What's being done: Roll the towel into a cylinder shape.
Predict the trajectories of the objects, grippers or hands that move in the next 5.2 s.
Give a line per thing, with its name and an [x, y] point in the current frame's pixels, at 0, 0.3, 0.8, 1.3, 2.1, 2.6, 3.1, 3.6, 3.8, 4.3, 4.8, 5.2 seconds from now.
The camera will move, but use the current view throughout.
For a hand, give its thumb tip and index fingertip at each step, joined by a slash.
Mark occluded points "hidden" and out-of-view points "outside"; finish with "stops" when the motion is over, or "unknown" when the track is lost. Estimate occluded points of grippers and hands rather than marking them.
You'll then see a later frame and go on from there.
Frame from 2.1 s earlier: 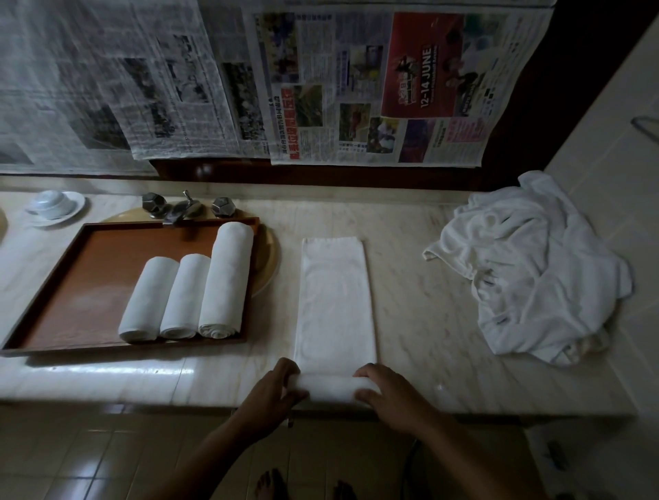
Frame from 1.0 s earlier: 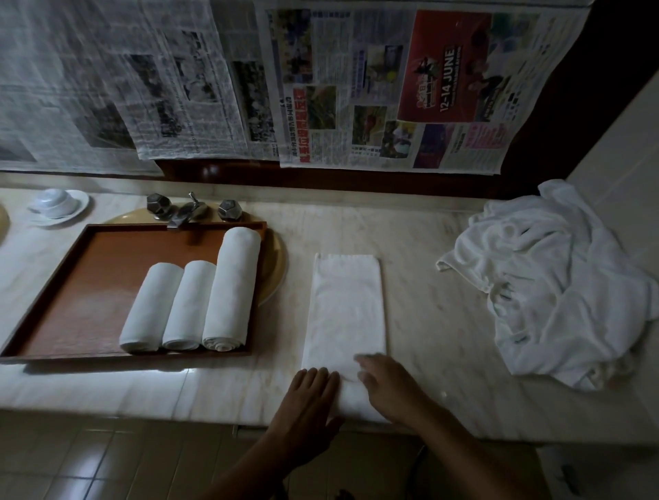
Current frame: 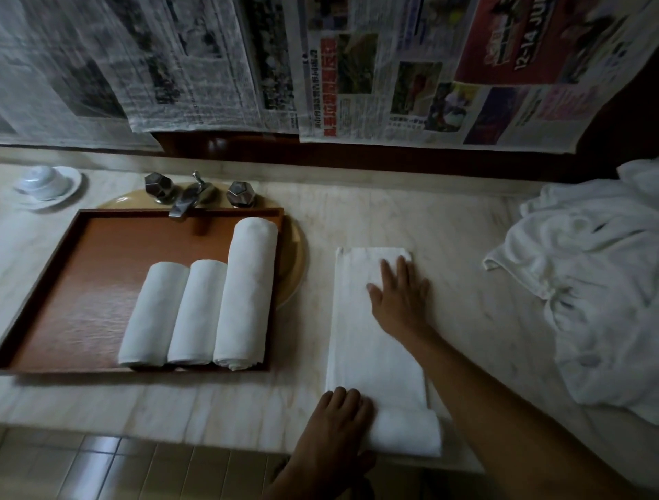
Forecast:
white hand towel: [377, 356] [377, 353] [377, 358] [376, 381] [372, 368] [372, 351] [376, 390] [377, 398] [377, 398] [379, 385] [377, 376] [377, 414]
left hand: [374, 467]/[368, 417] [374, 457]/[371, 415] [371, 460]/[368, 409] [348, 473]/[342, 431] [338, 398]/[322, 390] [344, 433]/[355, 375] [358, 464]/[356, 412] [349, 436]/[349, 414] [352, 418]/[346, 404] [366, 416]/[339, 368] [363, 421]/[367, 362] [356, 461]/[353, 408]
right hand: [372, 291]/[385, 271] [397, 282]/[408, 264] [425, 448]/[398, 402] [407, 481]/[407, 435] [401, 461]/[382, 414] [395, 435]/[378, 381] [388, 462]/[379, 409] [391, 434]/[397, 413] [391, 422]/[398, 406] [393, 457]/[388, 404] [396, 429]/[385, 367] [394, 463]/[391, 406]

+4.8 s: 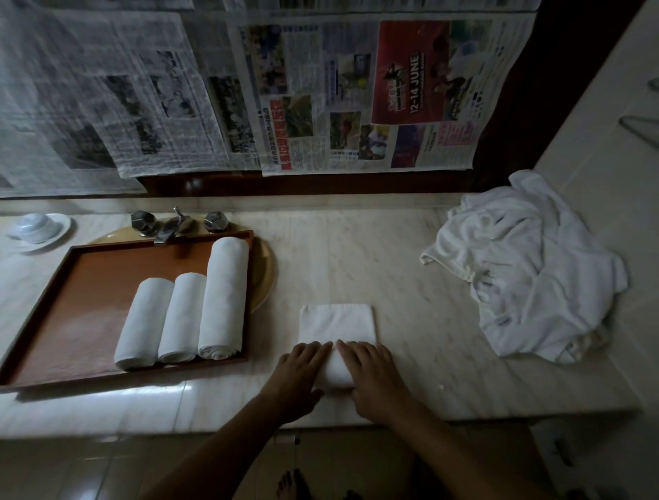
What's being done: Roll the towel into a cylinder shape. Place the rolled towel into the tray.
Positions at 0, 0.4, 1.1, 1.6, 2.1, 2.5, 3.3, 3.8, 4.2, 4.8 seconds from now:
white hand towel: [337, 350] [338, 379] [336, 381] [333, 370] [329, 360] [309, 396] [119, 429] [27, 400] [20, 340] [87, 325]
left hand: [328, 389]/[328, 340] [323, 417]/[318, 377] [321, 386]/[314, 382] [309, 356]/[306, 360] [304, 353]/[304, 365] [293, 372]/[293, 376] [52, 434]/[75, 418] outside outside [76, 334]/[66, 339]
right hand: [356, 392]/[342, 342] [354, 416]/[350, 372] [351, 394]/[346, 374] [350, 401]/[331, 361] [343, 377]/[321, 337] [318, 419]/[301, 371] [163, 377]/[163, 373] [78, 339]/[88, 342] [28, 305]/[62, 288] [82, 282]/[99, 279]

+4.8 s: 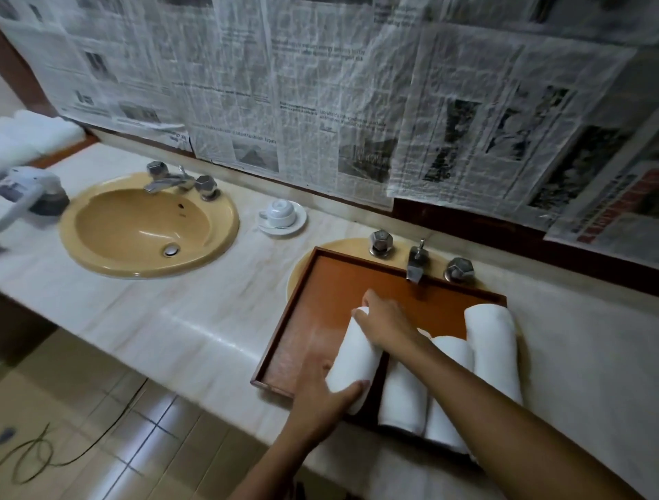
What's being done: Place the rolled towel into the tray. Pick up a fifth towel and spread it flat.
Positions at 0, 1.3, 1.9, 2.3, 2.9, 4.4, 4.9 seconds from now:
white hand towel: [355, 360] [368, 366] stops
left hand: [368, 381]/[337, 369] [368, 392]/[365, 351] [392, 387]/[394, 354] outside/[579, 478] outside outside unknown
right hand: [355, 308]/[364, 307] [392, 400]/[414, 367] [479, 459]/[482, 437] outside outside outside outside

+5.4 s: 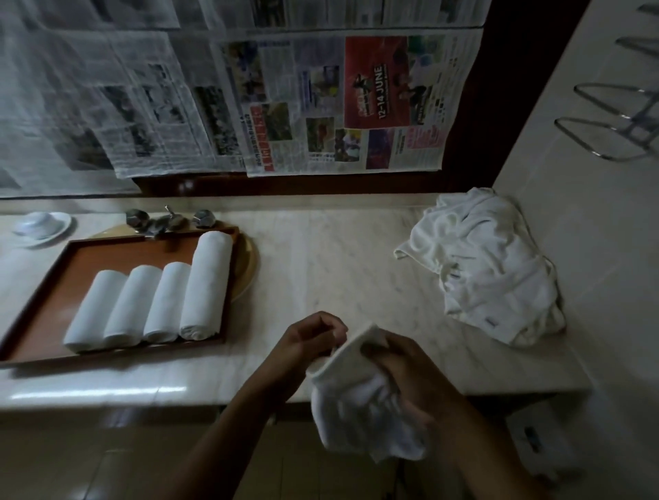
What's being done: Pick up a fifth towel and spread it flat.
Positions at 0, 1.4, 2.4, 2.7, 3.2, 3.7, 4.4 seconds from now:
white hand towel: [360, 402] [307, 378] [308, 405] [325, 411] [338, 324] [334, 263] [334, 267]
left hand: [336, 336]/[341, 341] [213, 321]/[215, 320] [227, 356]/[224, 362] [243, 374]/[240, 378] [266, 258]/[264, 262] [279, 192]/[277, 191] [300, 225]/[291, 213]
right hand: [363, 343]/[351, 343] [400, 310]/[409, 343] [412, 355]/[415, 361] [412, 360]/[419, 370] [394, 252]/[401, 261] [376, 192]/[381, 195] [364, 222]/[370, 213]

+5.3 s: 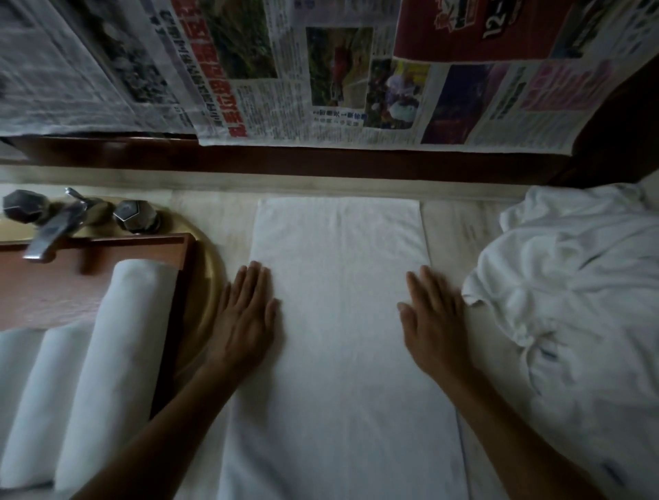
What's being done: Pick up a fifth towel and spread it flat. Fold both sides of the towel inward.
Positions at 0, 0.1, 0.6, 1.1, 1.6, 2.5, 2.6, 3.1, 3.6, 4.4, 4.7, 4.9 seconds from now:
white hand towel: [342, 345] [343, 350] [340, 384] [338, 394] [333, 412] [338, 398] [338, 398] [340, 376] [347, 384] [300, 362] [294, 351] [297, 346]
left hand: [270, 301]/[261, 271] [267, 315]/[257, 281] [253, 404]/[247, 364] [292, 476]/[288, 421] outside/[276, 442] [380, 422]/[369, 389] [407, 407]/[393, 374] [442, 377]/[427, 357] [449, 387]/[437, 380] [256, 361]/[265, 371] [257, 352]/[254, 363] [254, 358]/[248, 369]
right hand: [406, 306]/[416, 279] [415, 312]/[430, 285] [415, 390]/[424, 356] [381, 455]/[390, 411] [378, 481]/[389, 432] [423, 315]/[423, 299] [424, 279]/[425, 264] [414, 229]/[420, 223] [438, 209]/[432, 214] [286, 209]/[290, 213] [287, 220]/[294, 220] [286, 216]/[293, 220]

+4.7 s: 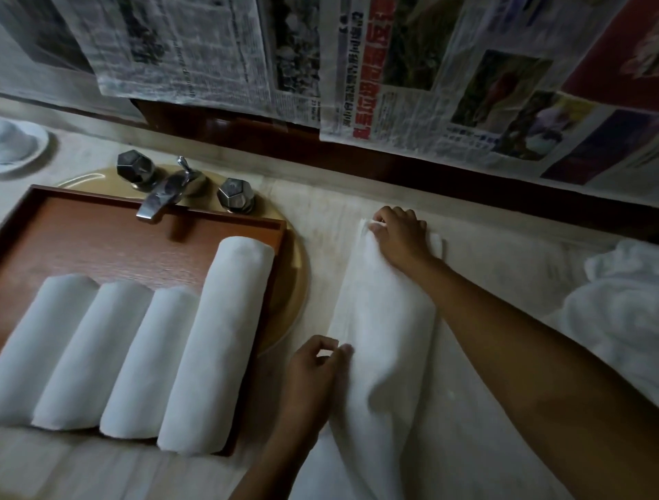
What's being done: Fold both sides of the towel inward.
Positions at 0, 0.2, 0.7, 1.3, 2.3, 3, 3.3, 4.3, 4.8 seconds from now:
white hand towel: [377, 356] [379, 351] [374, 353] [376, 357] [367, 377] [360, 386] [358, 397] [363, 410] [362, 424]
left hand: [348, 349]/[344, 360] [338, 354]/[334, 364] [325, 350]/[317, 365] [336, 373]/[332, 379] [316, 370]/[313, 384] [305, 450]/[290, 452] [302, 450]/[287, 453] outside outside
right hand: [374, 224]/[378, 226] [375, 221]/[379, 225] [371, 223]/[381, 229] [371, 270]/[363, 248] [363, 317]/[356, 292] [360, 333]/[348, 307] [347, 356]/[340, 322] [329, 427]/[319, 388] [324, 458]/[316, 413]

